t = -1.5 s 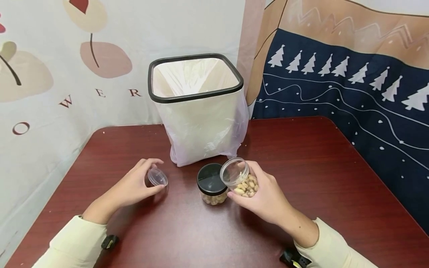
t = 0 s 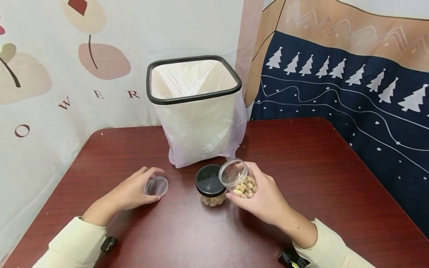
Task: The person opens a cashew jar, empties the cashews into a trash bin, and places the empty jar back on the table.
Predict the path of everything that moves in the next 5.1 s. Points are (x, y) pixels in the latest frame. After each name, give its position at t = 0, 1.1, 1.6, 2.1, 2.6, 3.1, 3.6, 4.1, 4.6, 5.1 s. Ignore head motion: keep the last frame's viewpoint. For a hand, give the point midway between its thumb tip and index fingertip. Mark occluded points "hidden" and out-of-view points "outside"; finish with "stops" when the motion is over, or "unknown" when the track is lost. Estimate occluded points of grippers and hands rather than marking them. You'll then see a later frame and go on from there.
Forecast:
clear plastic jar: (238, 180) hidden (238, 179) (238, 180) (238, 180) (237, 180) (239, 178) (245, 167) (245, 152) (249, 137)
loose cashews: (245, 188) hidden (245, 187) (245, 187) (244, 188) (242, 187) (244, 186) (249, 175) (251, 160) (255, 146)
left hand: (156, 186) (152, 151) (148, 127) (154, 110) (152, 103) (152, 100) (154, 102) stops

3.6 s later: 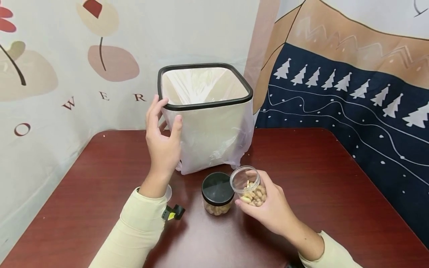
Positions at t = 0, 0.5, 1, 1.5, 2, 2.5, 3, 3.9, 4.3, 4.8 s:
clear plastic jar: (249, 187) (255, 175) (257, 161) (261, 146) (269, 126) (269, 114) (272, 100) (259, 83) (256, 79) (250, 75)
loose cashews: (254, 195) (260, 184) (262, 169) (267, 155) (276, 135) (276, 123) (280, 109) (268, 91) (265, 87) (258, 84)
right hand: (235, 188) (241, 177) (244, 163) (249, 146) (257, 127) (258, 115) (261, 101) (251, 85) (248, 80) (242, 75)

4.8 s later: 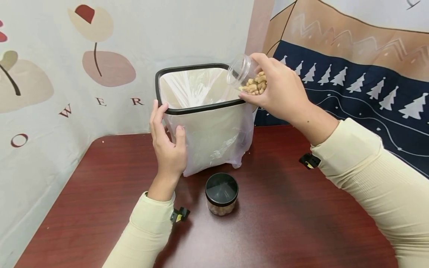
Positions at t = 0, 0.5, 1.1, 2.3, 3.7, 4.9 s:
clear plastic jar: (247, 75) (243, 73) (236, 73) (228, 74) (223, 78) (223, 79)
loose cashews: (255, 84) (251, 82) (243, 79) (234, 80) (226, 85) (224, 86)
right hand: (240, 76) (236, 72) (228, 70) (221, 71) (218, 77) (218, 78)

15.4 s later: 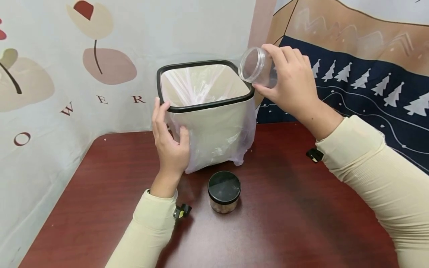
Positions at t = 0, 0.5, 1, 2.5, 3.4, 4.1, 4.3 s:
clear plastic jar: (258, 68) (265, 83) (266, 103) (270, 140) (264, 152) (257, 163) (257, 163)
right hand: (254, 66) (259, 82) (260, 100) (259, 137) (252, 152) (244, 161) (244, 161)

